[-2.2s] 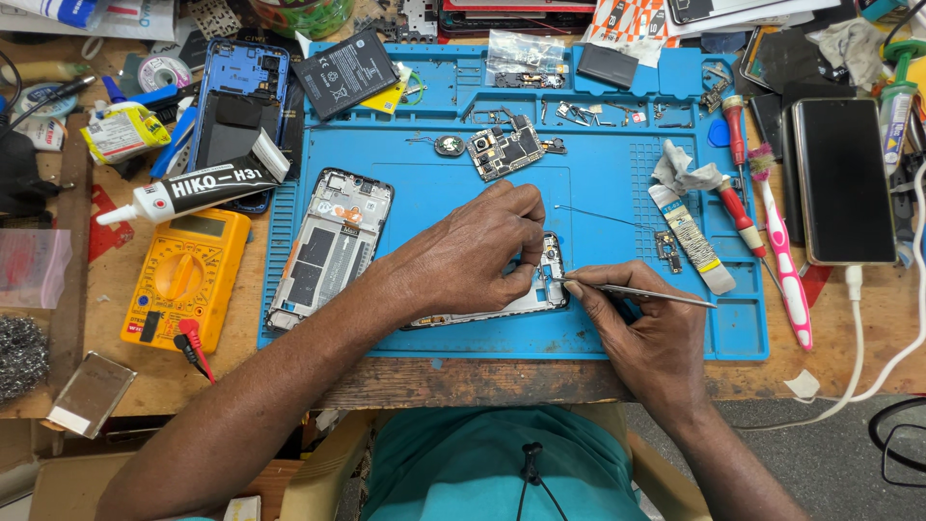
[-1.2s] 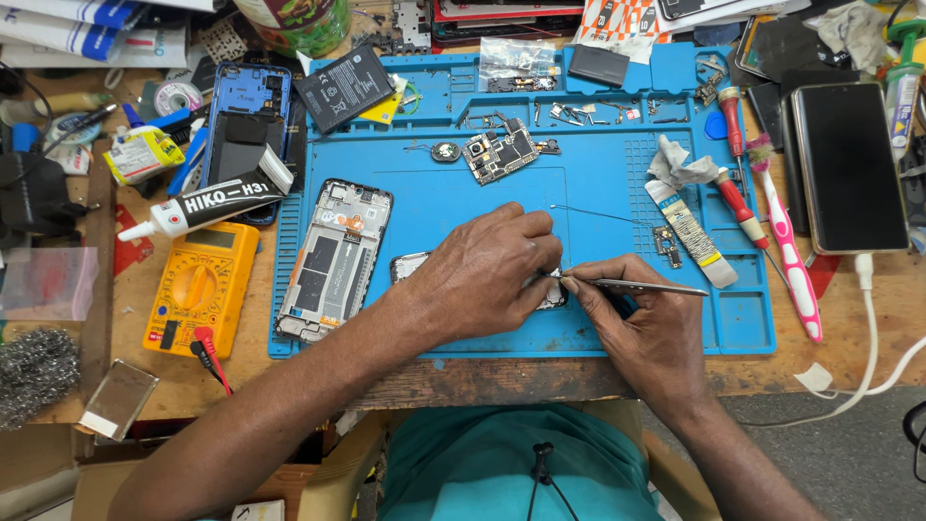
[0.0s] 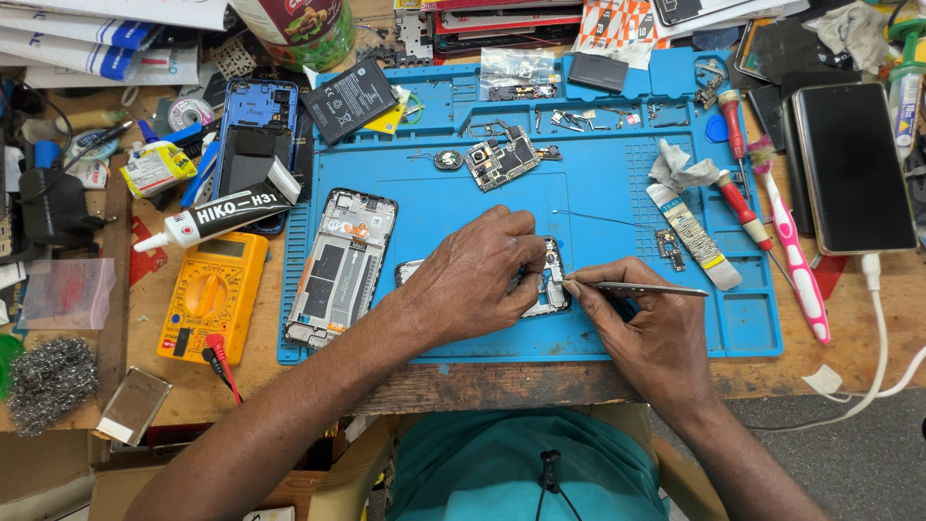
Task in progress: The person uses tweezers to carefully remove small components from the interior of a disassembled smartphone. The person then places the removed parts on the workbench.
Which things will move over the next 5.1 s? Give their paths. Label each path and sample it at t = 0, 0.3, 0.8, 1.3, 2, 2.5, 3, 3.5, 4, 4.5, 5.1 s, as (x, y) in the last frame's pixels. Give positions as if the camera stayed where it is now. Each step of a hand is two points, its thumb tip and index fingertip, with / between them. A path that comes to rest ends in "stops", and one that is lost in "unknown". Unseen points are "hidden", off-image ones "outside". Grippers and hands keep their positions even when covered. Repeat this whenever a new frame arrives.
metal tweezers: (631, 287) (630, 286) (631, 286) (632, 286) (639, 267) (624, 269) stops
left hand: (530, 278)/(528, 275) (528, 280)/(526, 277) (528, 282)/(525, 281) (526, 285)/(524, 282) (523, 286)/(520, 283) (522, 285)/(519, 283) (520, 289)/(518, 286) (521, 291)/(521, 288) (521, 297)/(515, 296) (523, 298)/(514, 297) (538, 296)/(551, 283)
right hand: (575, 293)/(580, 282) (574, 292)/(579, 281) (575, 293)/(580, 282) (574, 295)/(581, 284) (577, 277)/(580, 265) (566, 277)/(573, 267) stops

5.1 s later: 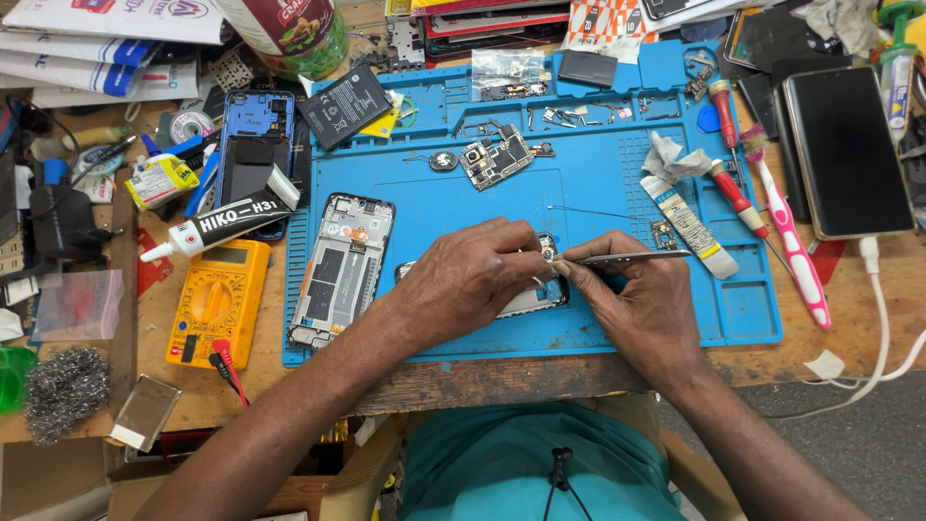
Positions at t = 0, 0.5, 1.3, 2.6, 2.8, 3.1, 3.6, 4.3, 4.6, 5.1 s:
metal tweezers: (619, 258) (621, 257) (617, 258) (616, 262) (614, 263) (609, 262) (609, 264) (612, 271) (617, 269) (638, 289)
left hand: (538, 289)/(550, 276) (537, 297)/(550, 283) (530, 292)/(540, 286) (520, 297)/(545, 284) (521, 292)/(541, 280) (540, 296)/(522, 281) (529, 280)/(520, 278) (530, 287)/(522, 284) (532, 271)/(543, 255) (505, 294)/(530, 279)
right hand: (565, 270)/(569, 262) (567, 269)/(569, 261) (567, 271)/(567, 260) (569, 275)/(568, 266) (566, 276)/(566, 267) (564, 276)/(562, 263) (562, 276)/(561, 264) (565, 285)/(563, 275) (567, 281)/(567, 272) (587, 271)/(576, 241)

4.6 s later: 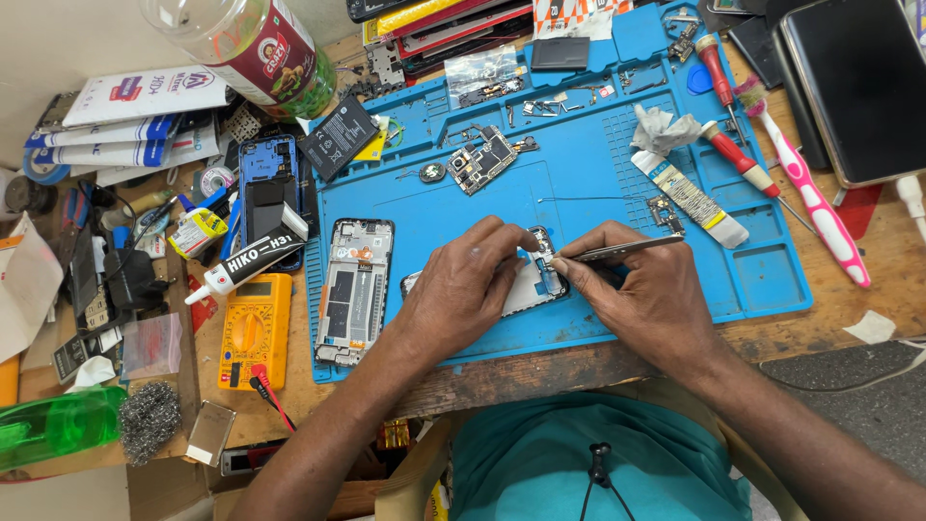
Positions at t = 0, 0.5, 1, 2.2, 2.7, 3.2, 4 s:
metal tweezers: (616, 250) (634, 269) (623, 265) (631, 249) (629, 240) (628, 242) (625, 249)
left hand: (524, 264)/(534, 246) (502, 290)/(525, 272) (498, 298)/(526, 277) stops
right hand: (565, 270)/(565, 260) (579, 257)/(564, 228) (573, 274)/(564, 256) (580, 267)/(576, 247) (580, 259)/(580, 245) (582, 266)/(578, 250) (582, 268)/(569, 251)

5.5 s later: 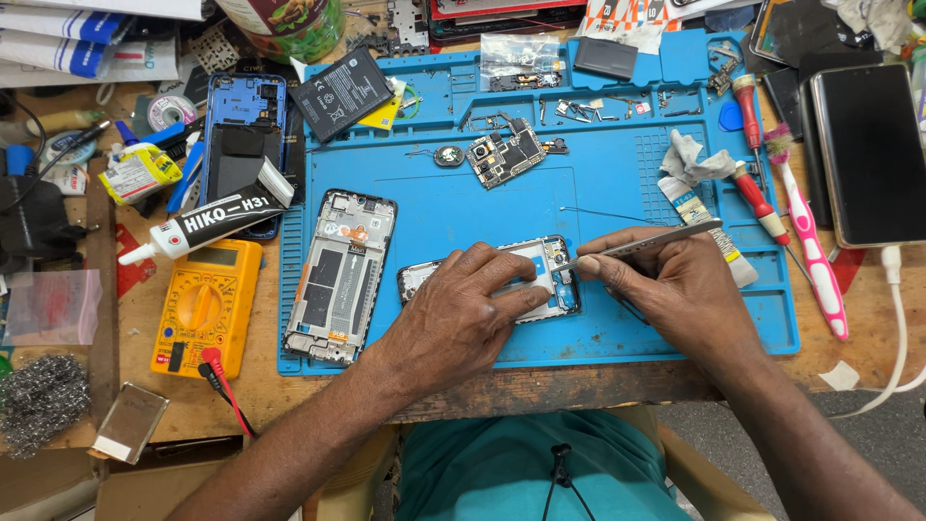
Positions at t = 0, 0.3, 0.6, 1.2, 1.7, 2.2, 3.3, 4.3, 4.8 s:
metal tweezers: (641, 245) (641, 259) (644, 279) (648, 294) (659, 270) (652, 274) (649, 290) (650, 290) (649, 278)
left hand: (514, 314)/(543, 294) (514, 312)/(544, 294) (533, 324)/(537, 266) (540, 336)/(542, 263) (542, 335)/(541, 264) (542, 336)/(544, 263) (542, 251)/(537, 243) (538, 259)/(554, 220) (539, 260)/(551, 220)
right hand: (590, 271)/(588, 264) (591, 278)/(582, 261) (598, 290)/(587, 267) (598, 305)/(589, 281) (607, 288)/(606, 269) (599, 290)/(594, 271) (601, 301)/(589, 279) (606, 302)/(594, 280) (598, 293)/(590, 273)

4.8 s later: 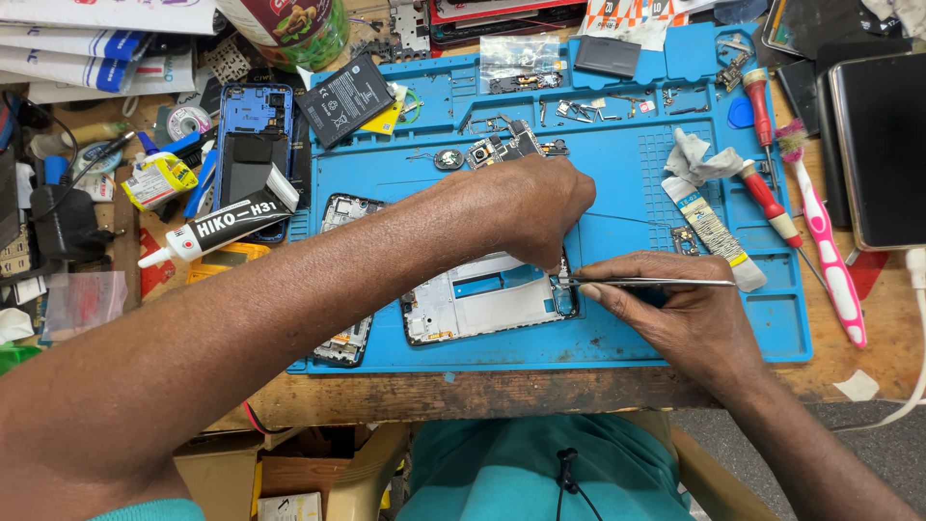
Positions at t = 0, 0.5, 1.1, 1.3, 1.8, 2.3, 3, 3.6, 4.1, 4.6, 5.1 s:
left hand: (536, 263)/(550, 221) (539, 266)/(555, 219) (539, 263)/(557, 220) (538, 263)/(558, 218) (537, 268)/(556, 219) (536, 268)/(553, 221) (533, 258)/(543, 236) (519, 349)/(540, 287) (523, 337)/(540, 289) stops

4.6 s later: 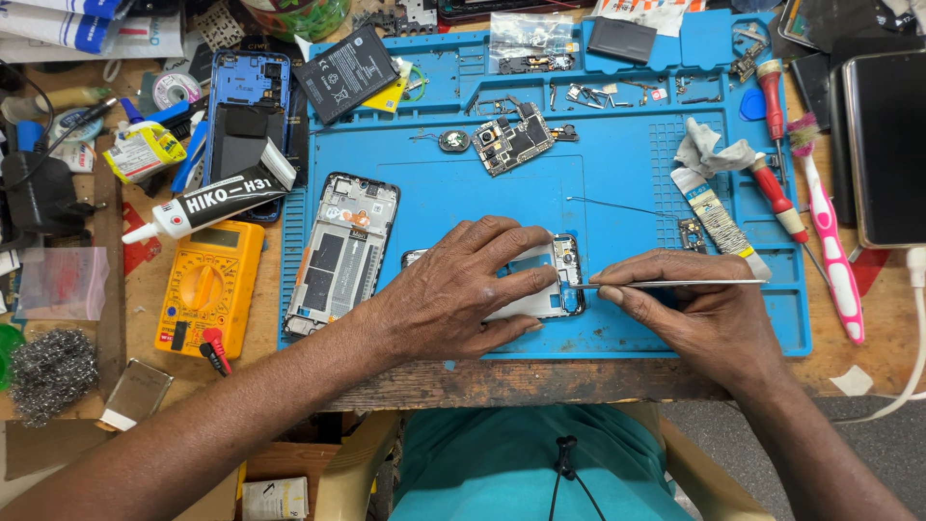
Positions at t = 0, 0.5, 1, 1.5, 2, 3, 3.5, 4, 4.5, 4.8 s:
left hand: (532, 329)/(553, 278) (531, 330)/(552, 277) (532, 329)/(552, 280) (532, 329)/(553, 280) (530, 332)/(558, 299) (552, 283)/(561, 272) stops

